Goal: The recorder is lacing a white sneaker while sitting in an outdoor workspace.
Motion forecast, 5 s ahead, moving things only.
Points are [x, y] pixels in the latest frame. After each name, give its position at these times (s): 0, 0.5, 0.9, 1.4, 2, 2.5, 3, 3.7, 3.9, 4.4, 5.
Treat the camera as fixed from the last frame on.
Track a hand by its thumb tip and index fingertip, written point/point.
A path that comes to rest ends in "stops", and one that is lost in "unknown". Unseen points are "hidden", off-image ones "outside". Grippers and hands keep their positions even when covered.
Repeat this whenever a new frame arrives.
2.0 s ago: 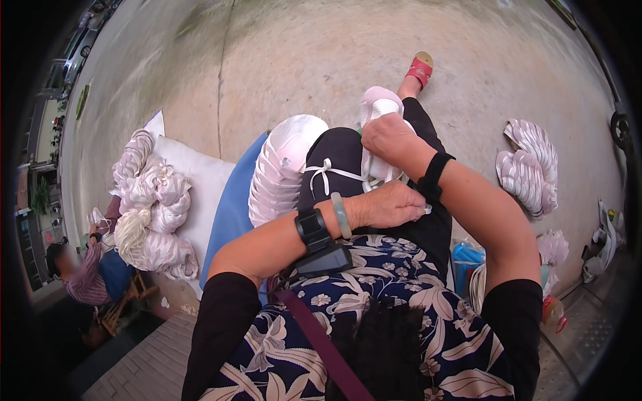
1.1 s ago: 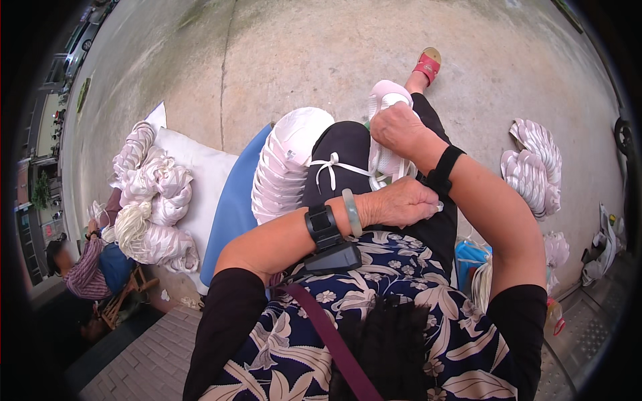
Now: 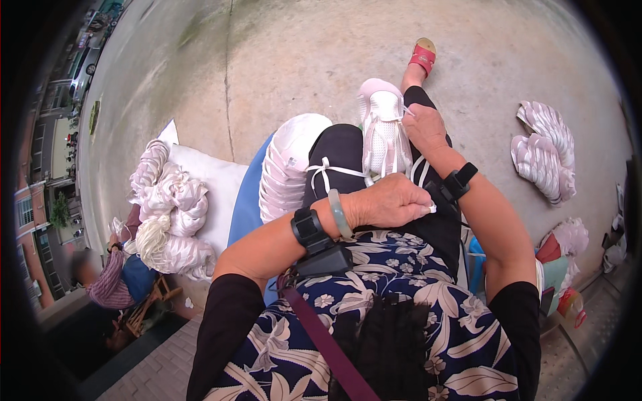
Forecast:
white flat shoelace: [403, 155] [405, 157] [397, 164] [398, 168] [399, 169] [402, 170] [407, 165] [413, 170] [407, 177] [438, 192] [450, 194]
left hand: [425, 210]/[419, 212] [421, 207]/[414, 213] [441, 242]/[430, 248] [447, 240]/[435, 252] [444, 238]/[431, 250] [453, 249]/[437, 259] [462, 248]/[449, 247] [464, 271]/[460, 266] [457, 275]/[454, 269] [426, 288]/[415, 280] [427, 268]/[428, 260]
right hand: [402, 120]/[406, 121] [393, 101]/[403, 110] [377, 108]/[392, 106] [390, 113]/[399, 108] [405, 122]/[409, 122] [386, 108]/[397, 108] [411, 150]/[408, 147] [430, 140]/[429, 143] [399, 128]/[400, 132] [485, 140]/[480, 134] [486, 213]/[471, 213]

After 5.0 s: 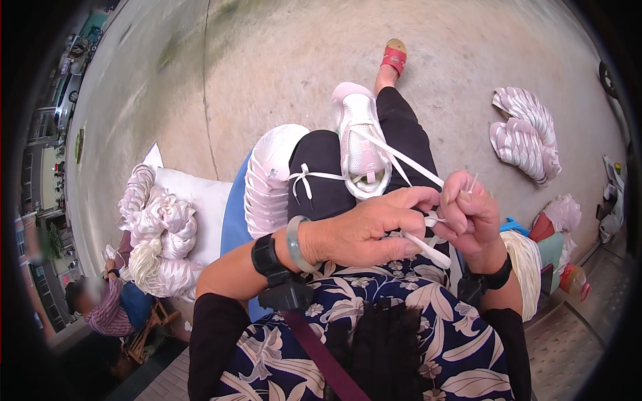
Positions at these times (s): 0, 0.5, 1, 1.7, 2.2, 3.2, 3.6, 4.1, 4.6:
white flat shoelace: [426, 178] [397, 210] [373, 135] [369, 127] [382, 133] [366, 128] [365, 126] [364, 127] [358, 129]
left hand: [413, 254]/[414, 247] [327, 226]/[345, 213] [243, 168]/[244, 162] [318, 152]/[316, 153] [183, 183]/[182, 186] [339, 143]/[343, 152] [336, 130]/[342, 137] [335, 138]/[337, 139] [336, 132]/[338, 137]
right hand: [466, 193]/[451, 194] [493, 172]/[481, 166] [467, 156]/[470, 153] [431, 136]/[431, 134] [546, 183]/[544, 180] [390, 128]/[391, 138] [384, 124]/[382, 128] [377, 129]/[379, 133] [368, 147]/[363, 139]

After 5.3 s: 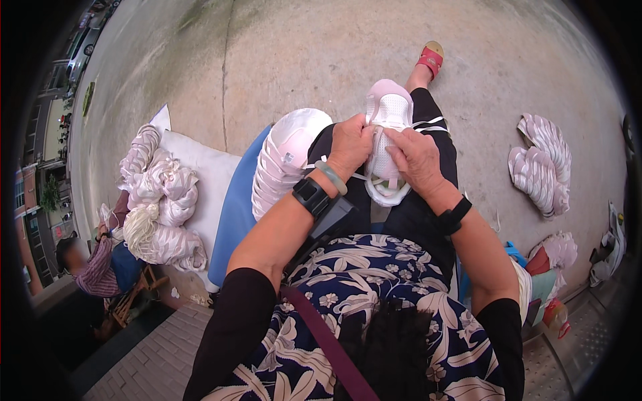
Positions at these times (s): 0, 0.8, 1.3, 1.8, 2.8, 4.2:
white flat shoelace: [391, 126] [388, 126] [389, 126] [403, 144] [400, 147] [416, 130]
left hand: [371, 126]/[368, 130] [372, 146]/[372, 129] [372, 142]/[378, 127] [370, 142]/[367, 132] [380, 129]/[381, 130] [401, 148]/[402, 142]
right hand: [391, 151]/[389, 133] [382, 138]/[384, 134] [396, 147]/[398, 142] [498, 221]/[502, 220] [437, 173]/[443, 177] [408, 152]/[406, 138]

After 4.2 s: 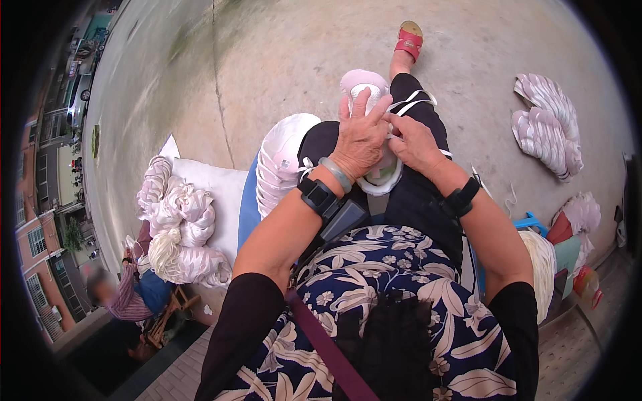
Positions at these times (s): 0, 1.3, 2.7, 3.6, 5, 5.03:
white flat shoelace: [396, 112] [348, 136] [373, 122] [367, 124] [386, 175] [388, 174]
left hand: [383, 133]/[383, 127] [223, 201]/[222, 200] [364, 140]/[368, 126] [343, 140]/[340, 140] [385, 240]/[402, 230] [385, 241]/[402, 231]
right hand: [393, 136]/[390, 122] [396, 139]/[389, 117] [387, 116]/[392, 116] [378, 122]/[390, 119] [379, 130]/[380, 120] [379, 129]/[380, 121]

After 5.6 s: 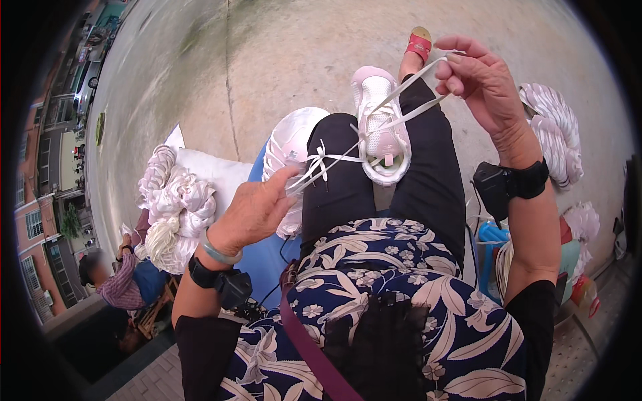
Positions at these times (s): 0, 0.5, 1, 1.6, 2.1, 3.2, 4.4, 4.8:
left hand: [290, 204]/[302, 182] [213, 168]/[213, 168] [195, 189]/[188, 185] [182, 136]/[181, 144] [353, 131]/[353, 149] [354, 119]/[354, 117] [368, 122]/[351, 111] [374, 138]/[361, 127]
right hand: [456, 59]/[438, 48] [539, 167]/[537, 163] [568, 188]/[565, 176] [567, 153]/[568, 157] [416, 140]/[418, 144] [399, 126]/[407, 126] [396, 136]/[409, 118] [399, 131]/[403, 119]

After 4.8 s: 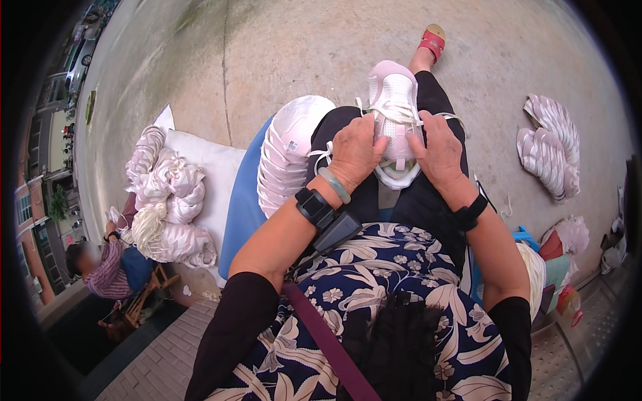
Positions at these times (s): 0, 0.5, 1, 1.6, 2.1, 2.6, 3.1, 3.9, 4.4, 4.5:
white flat shoelace: [396, 112] [393, 108] [409, 133] [405, 126] [402, 130] [436, 133] [404, 155] [386, 131] [396, 117] [395, 117]
left hand: [386, 138]/[373, 126] [379, 128]/[380, 116] [384, 135]/[382, 117] [377, 125]/[368, 101] [377, 135]/[377, 106] [481, 180]/[480, 174] [361, 143]/[353, 147] [412, 174]/[409, 181] [384, 140]/[384, 136] [382, 140]/[382, 136]
right hand: [413, 134]/[419, 122] [385, 124]/[387, 121] [509, 206]/[511, 211] [439, 153]/[438, 138] [448, 162]/[447, 160] [495, 206]/[487, 192] [476, 195]/[473, 196] [414, 172]/[418, 173] [407, 145]/[408, 131] [406, 145]/[405, 130]

